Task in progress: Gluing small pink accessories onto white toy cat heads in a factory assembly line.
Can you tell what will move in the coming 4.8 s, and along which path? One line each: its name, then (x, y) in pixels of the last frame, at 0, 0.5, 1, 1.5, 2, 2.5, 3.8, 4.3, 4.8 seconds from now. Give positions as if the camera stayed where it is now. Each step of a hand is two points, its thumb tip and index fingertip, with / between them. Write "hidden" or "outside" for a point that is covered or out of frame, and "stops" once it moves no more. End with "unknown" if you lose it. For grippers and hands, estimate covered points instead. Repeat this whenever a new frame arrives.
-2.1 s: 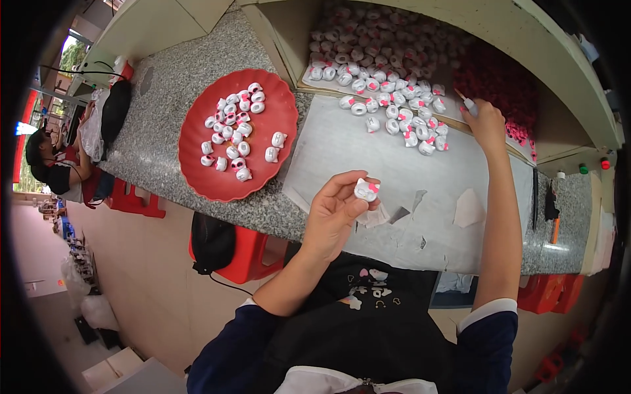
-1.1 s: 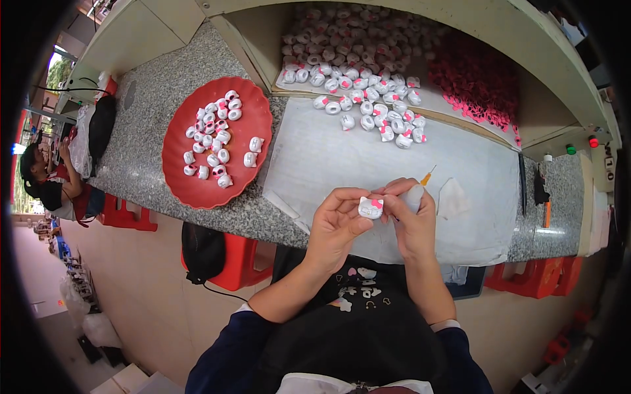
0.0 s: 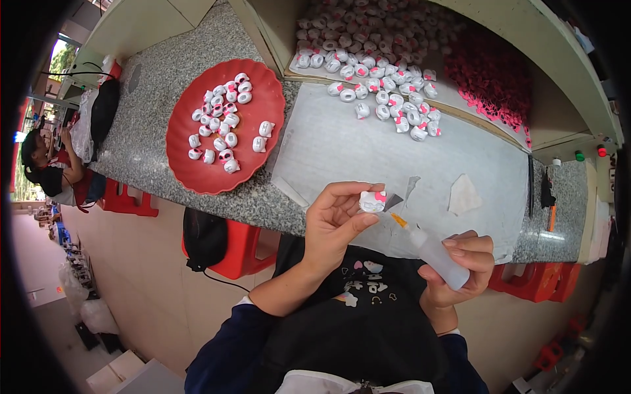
glue bottle with orange nozzle: (441, 258) (435, 256) (431, 214) (440, 230) (430, 227) (426, 232) (426, 211) (433, 217) (472, 240)
white toy cat head: (371, 199) (370, 200) (374, 208) (382, 208) (387, 215) (392, 224) hidden (246, 152) (246, 152)
white toy cat head: (362, 110) (362, 110) (362, 110) (362, 110) (362, 110) (362, 110) (362, 110) (356, 116) (381, 199)
right hand: (409, 278)/(452, 254) (406, 270)/(447, 251) (406, 211)/(417, 201) (407, 223)/(413, 220) (396, 224)/(404, 217) (389, 237)/(395, 212) (394, 213)/(401, 182) (430, 230)/(433, 198) (464, 250)/(486, 227)

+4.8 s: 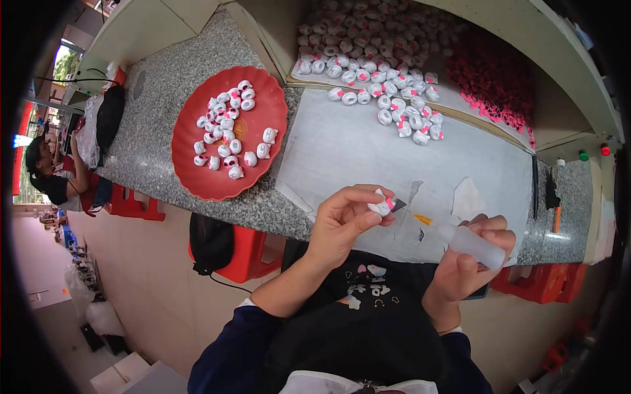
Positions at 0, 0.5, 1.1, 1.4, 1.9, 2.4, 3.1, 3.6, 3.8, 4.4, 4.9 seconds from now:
glue bottle with orange nozzle: (472, 245) (438, 274) (438, 275) (436, 275) (436, 277) (447, 260) (461, 82) (471, 195) (458, 219) (441, 230) (425, 239)
white toy cat head: (382, 205) (377, 213) (377, 215) (379, 217) (383, 220) (384, 211) (327, 185) (381, 198) (383, 205) (395, 220) (393, 222)
tiny pink toy sunglasses: hidden hidden hidden hidden hidden hidden hidden (439, 188) (421, 211) (394, 229) (391, 231)
left hand: (377, 220)/(378, 193) (376, 230)/(374, 195) (378, 235)/(376, 200) (380, 236)/(377, 202) (384, 238)/(386, 209) (381, 228)/(386, 202) (327, 200)/(315, 168) (380, 214)/(376, 180) (382, 221)/(377, 188) (388, 230)/(393, 211) (381, 232)/(389, 208)
right hand: (464, 255)/(487, 232) (408, 293)/(454, 270) (413, 291)/(454, 272) (414, 289)/(455, 272) (412, 292)/(454, 272) (423, 269)/(461, 254) (460, 89)/(465, 78) (439, 192)/(443, 182) (426, 217)/(435, 212) (405, 230)/(412, 224) (389, 244)/(399, 218)

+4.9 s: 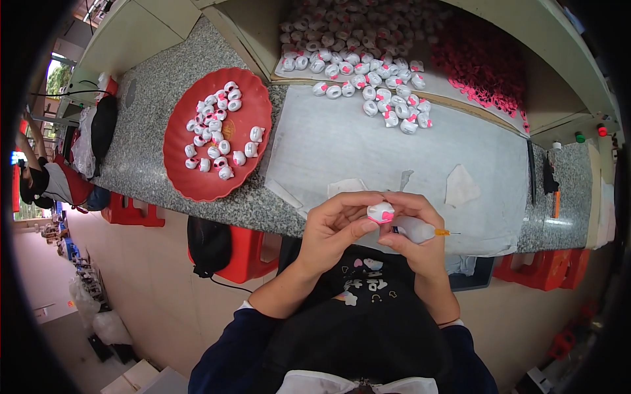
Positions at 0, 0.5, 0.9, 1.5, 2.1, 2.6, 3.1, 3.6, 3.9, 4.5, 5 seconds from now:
glue bottle with orange nozzle: (416, 230) (424, 228) (423, 232) (434, 207) (453, 209) (449, 256) (435, 265) (438, 264) (434, 264) (431, 266) (475, 136)
white toy cat head: (381, 213) (387, 216) (385, 227) hidden hidden hidden hidden hidden hidden hidden hidden
white toy cat head: (320, 89) (320, 89) (320, 89) (320, 89) (358, 143) (376, 198) (377, 201) (376, 202) (378, 203) (377, 204) (334, 176)
left hand: (370, 224)/(377, 199) (374, 228)/(383, 204) (381, 246)/(386, 218) (254, 128)/(243, 111) (345, 136)/(350, 132) (374, 212)/(372, 179) (374, 217)/(371, 183) (374, 221)/(371, 184) (376, 221)/(374, 187) (378, 221)/(379, 194) (338, 195)/(327, 161)
right hand: (379, 236)/(388, 209) (387, 229)/(392, 206) (387, 235)/(392, 212) (408, 214)/(431, 165) (445, 221)/(456, 196) (435, 269)/(468, 250) (405, 282)/(449, 260) (412, 280)/(453, 263) (408, 281)/(449, 262) (405, 281)/(445, 260) (464, 143)/(472, 122)

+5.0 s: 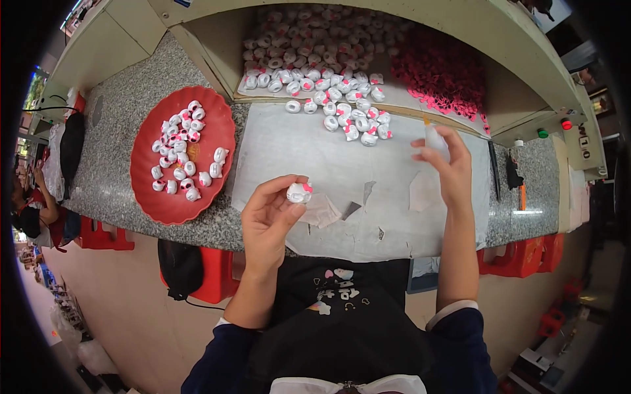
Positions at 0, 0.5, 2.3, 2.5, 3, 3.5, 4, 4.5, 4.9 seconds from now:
glue bottle with orange nozzle: (436, 143) (423, 109) (389, 229) (386, 230) (390, 232) (406, 210) (433, 213) (408, 265) (404, 268)
white toy cat head: (300, 192) (306, 193) (348, 225) (349, 225) (354, 230) (205, 105) stops
white toy cat head: hidden hidden hidden hidden hidden hidden (343, 159) (340, 212) (341, 215)
left hand: (305, 210)/(292, 178) (309, 209)/(299, 178) (341, 241)/(344, 218) (340, 239)/(344, 215) (347, 245)/(348, 221) (328, 133)/(334, 112) (339, 167)/(342, 150) (337, 228)/(333, 192) (339, 231)/(336, 197)
right hand: (425, 150)/(432, 129) (419, 109)/(421, 102) (353, 235)/(360, 213) (352, 236)/(359, 213) (357, 237)/(361, 218) (383, 219)/(401, 176) (429, 225)/(437, 209) (380, 285)/(427, 262) (376, 290)/(420, 265)

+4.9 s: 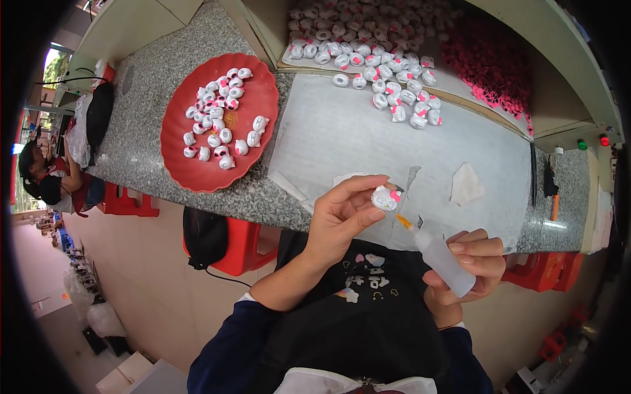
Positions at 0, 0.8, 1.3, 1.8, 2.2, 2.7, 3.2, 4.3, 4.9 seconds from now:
glue bottle with orange nozzle: (445, 262) (448, 260) (450, 258) (496, 116) (472, 92) (484, 157) (439, 217) (427, 218) (427, 220)
white toy cat head: (385, 198) (388, 203) (391, 201) (346, 171) (351, 166) (367, 180) (383, 197) (392, 211) (392, 216)
tiny pink toy sunglasses: hidden hidden hidden hidden hidden (457, 137) (394, 213) (389, 219) hidden
left hand: (382, 215)/(381, 178) (386, 219)/(389, 184) (388, 218)/(393, 189) (347, 187)/(342, 148) (352, 182)/(346, 145) (364, 196)/(361, 159) (377, 210)/(383, 188) (381, 225)/(393, 200) (385, 224)/(392, 200)
right hand: (414, 282)/(461, 261) (420, 279)/(465, 260) (425, 274)/(467, 255) (477, 113)/(480, 101) (474, 97)/(475, 86) (460, 148)/(465, 143) (400, 219)/(408, 212) (391, 225)/(400, 199) (395, 225)/(398, 204)

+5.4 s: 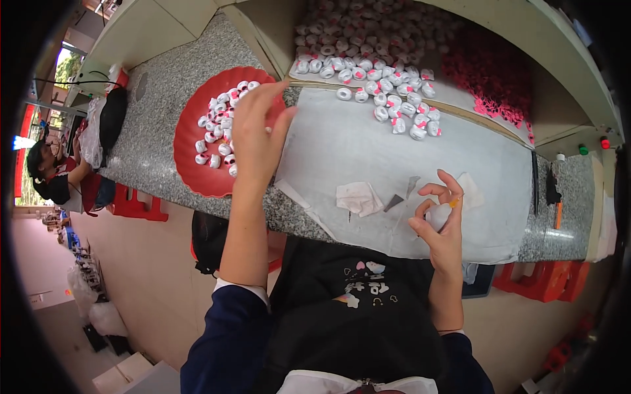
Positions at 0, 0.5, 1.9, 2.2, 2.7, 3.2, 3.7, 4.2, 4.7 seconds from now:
glue bottle with orange nozzle: (440, 215) (456, 216) (439, 262) (444, 214) (432, 208) (433, 210) (437, 217) (433, 229) (446, 220)
white toy cat head: (323, 167) (265, 122) stops
white toy cat head: (418, 132) (411, 129) (380, 199) (383, 203) (391, 215) (393, 215) (396, 208) (391, 201) (379, 196)
left hand: (290, 109)/(288, 90) (410, 144)/(418, 131) (376, 217)/(374, 182) (379, 217)/(376, 190) (384, 226)/(392, 208) unknown
right hand: (413, 222)/(438, 173) (450, 226)/(454, 204) (411, 275)/(452, 259) (428, 216)/(451, 208) (406, 212)/(410, 207) (409, 212)/(410, 212) (411, 215)/(412, 204) (412, 226)/(418, 208) (439, 227)/(443, 199)

